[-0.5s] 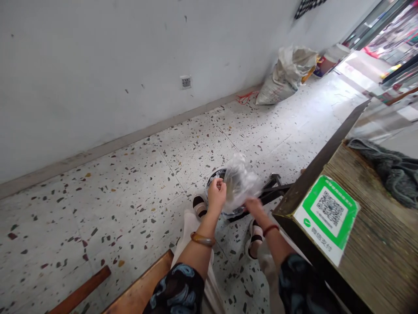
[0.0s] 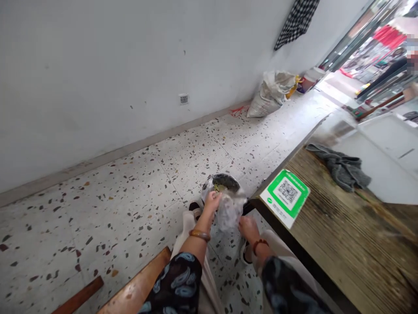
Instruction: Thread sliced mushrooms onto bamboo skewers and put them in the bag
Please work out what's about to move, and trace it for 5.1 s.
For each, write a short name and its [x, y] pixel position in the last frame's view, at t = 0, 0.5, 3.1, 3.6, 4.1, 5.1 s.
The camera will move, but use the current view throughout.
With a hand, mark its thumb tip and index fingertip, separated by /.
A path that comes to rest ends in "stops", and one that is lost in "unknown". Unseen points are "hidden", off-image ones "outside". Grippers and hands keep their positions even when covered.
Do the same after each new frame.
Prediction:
clear plastic bag: [226, 206] [238, 225] [235, 203] [234, 198] [236, 218] hidden
left hand: [221, 191]/[219, 192] [217, 212]/[214, 205] [218, 196]/[211, 193] [216, 198]/[211, 194] [223, 199]/[221, 199] unknown
right hand: [236, 212]/[237, 206] [264, 253]/[255, 248] unknown

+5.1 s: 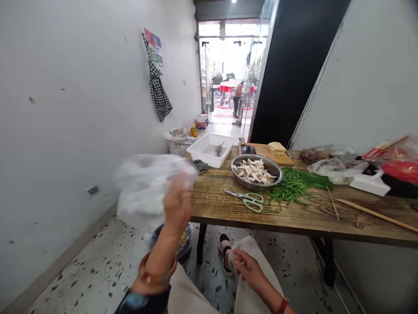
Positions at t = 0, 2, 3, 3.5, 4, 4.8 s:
clear plastic bag: [150, 188] [204, 185] [201, 188] [198, 189] [196, 186] [195, 180]
left hand: [190, 188]/[191, 175] [199, 209]/[188, 191] [186, 209]/[182, 207] [168, 191]/[168, 192] [203, 189]/[203, 183] [207, 181]/[201, 172]
right hand: [234, 261]/[230, 254] [228, 176]/[224, 173] [214, 181]/[219, 162] [215, 188]/[215, 170] [212, 199]/[204, 193] [211, 180]/[213, 175]

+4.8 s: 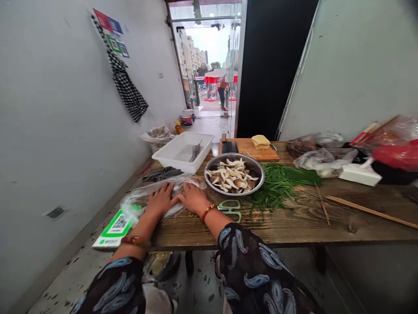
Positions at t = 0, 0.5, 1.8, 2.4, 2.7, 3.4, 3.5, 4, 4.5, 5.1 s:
green-handled scissors: [227, 208] [222, 205] [374, 192] [369, 193] stops
bundle of bamboo skewers: [372, 211] [372, 211] [372, 211] [372, 211] [372, 211] [372, 211] [372, 211] [374, 215] [359, 208] [374, 202]
left hand: [179, 195]/[173, 183] [180, 183]/[176, 185] [284, 199]/[268, 182] [295, 197]/[285, 180] [262, 199]/[260, 190] [232, 182]/[231, 188] [234, 183]/[231, 189] [239, 191]/[241, 200] [243, 192]/[242, 199] [244, 192]/[243, 198]
right hand: [177, 197]/[183, 189] [221, 223]/[220, 211] [357, 194]/[356, 186] [357, 196]/[353, 187] [357, 199]/[352, 190] [346, 200]/[343, 203] [344, 199]/[340, 201] [329, 188]/[329, 191] [333, 196]/[334, 189] [369, 205]/[375, 200]

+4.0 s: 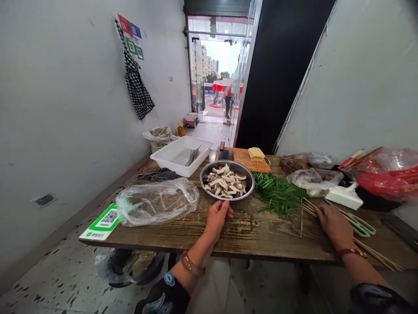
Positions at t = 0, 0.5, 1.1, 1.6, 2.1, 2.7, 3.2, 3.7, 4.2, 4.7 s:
bundle of bamboo skewers: [353, 237] [341, 230] [355, 225] [247, 233] [222, 237] [223, 239] [214, 238] [195, 237] [206, 238] [212, 236]
stray pair of thin sticks: [302, 218] [302, 218] [302, 218] [302, 218] [302, 218] [302, 218] [302, 218] [302, 218] [302, 218] [302, 209]
left hand: [227, 199]/[229, 208] [231, 201]/[230, 208] [232, 201]/[231, 207] [257, 236]/[259, 229] [224, 214]/[223, 231] [209, 198]/[213, 215] [203, 202]/[204, 216] [185, 203]/[187, 216] [199, 205]/[200, 217] [206, 205]/[207, 217]
right hand: [313, 207]/[313, 210] [316, 214]/[318, 208] [347, 227]/[352, 222] [255, 241]/[252, 249] [235, 276]/[232, 292] [260, 274]/[244, 265] [242, 283]/[241, 286] [316, 228]/[311, 227] [308, 229]/[304, 219] [307, 213]/[308, 206]

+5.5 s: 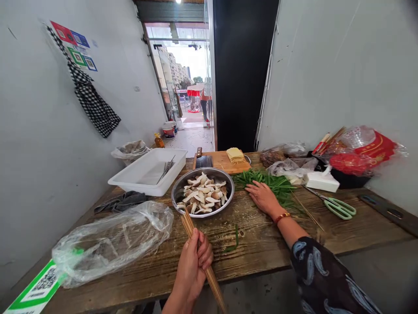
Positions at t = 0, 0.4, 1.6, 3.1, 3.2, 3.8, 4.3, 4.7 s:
bundle of bamboo skewers: [203, 260] [202, 257] [260, 208] [270, 216] stops
pile of green chives: [268, 185] [276, 182] [272, 192] stops
single bamboo skewer: hidden hidden hidden [253, 222] [251, 222] [248, 223] [220, 289] outside
mushroom slice with brown cap: hidden hidden hidden hidden [196, 195] [193, 190] [176, 254] [173, 274]
left hand: [199, 229]/[202, 245] [201, 231]/[205, 245] [186, 224]/[190, 224] [190, 203]/[194, 206] [194, 196]/[197, 198] [197, 193]/[196, 194] [174, 256]/[174, 251] [167, 281]/[168, 275]
right hand: [251, 194]/[244, 190] [258, 188]/[254, 185] [265, 209]/[263, 210] [250, 233]/[246, 230] [249, 234]/[246, 234] [248, 237]/[244, 222] outside outside

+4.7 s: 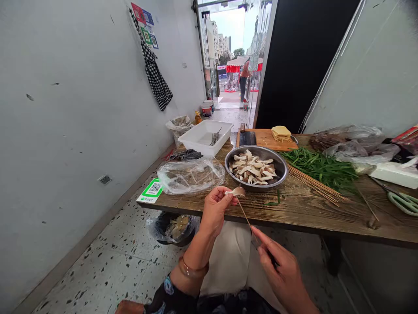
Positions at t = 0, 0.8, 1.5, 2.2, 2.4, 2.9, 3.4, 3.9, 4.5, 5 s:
single bamboo skewer: [249, 222] [250, 225] [262, 222] [277, 219] [275, 218] [258, 221] [259, 223] [260, 223] [262, 218] [267, 221]
mushroom slice with brown cap: [236, 192] [239, 198] [264, 218] [277, 217] [275, 216] [258, 220] [259, 218] [259, 220] [270, 216] [274, 219]
thin white mushroom slice: hidden hidden hidden hidden [248, 164] [251, 190] [251, 195] [252, 196] [261, 211] [269, 212]
left hand: [234, 193]/[232, 192] [238, 204]/[236, 203] [258, 221]/[259, 218] [254, 171]/[257, 171] [250, 166]/[251, 166] [249, 187]/[244, 188] [250, 195]/[244, 195] [250, 198]/[248, 197] [262, 212]/[260, 210] [270, 212]/[268, 216]
right hand: [261, 249]/[250, 229] [260, 249]/[251, 231] [267, 236]/[258, 226] [282, 236]/[273, 225] [280, 235]/[272, 224] [264, 240]/[256, 228] [265, 240]/[256, 227] [265, 240]/[256, 228] [269, 234]/[261, 227] [271, 234]/[263, 230]

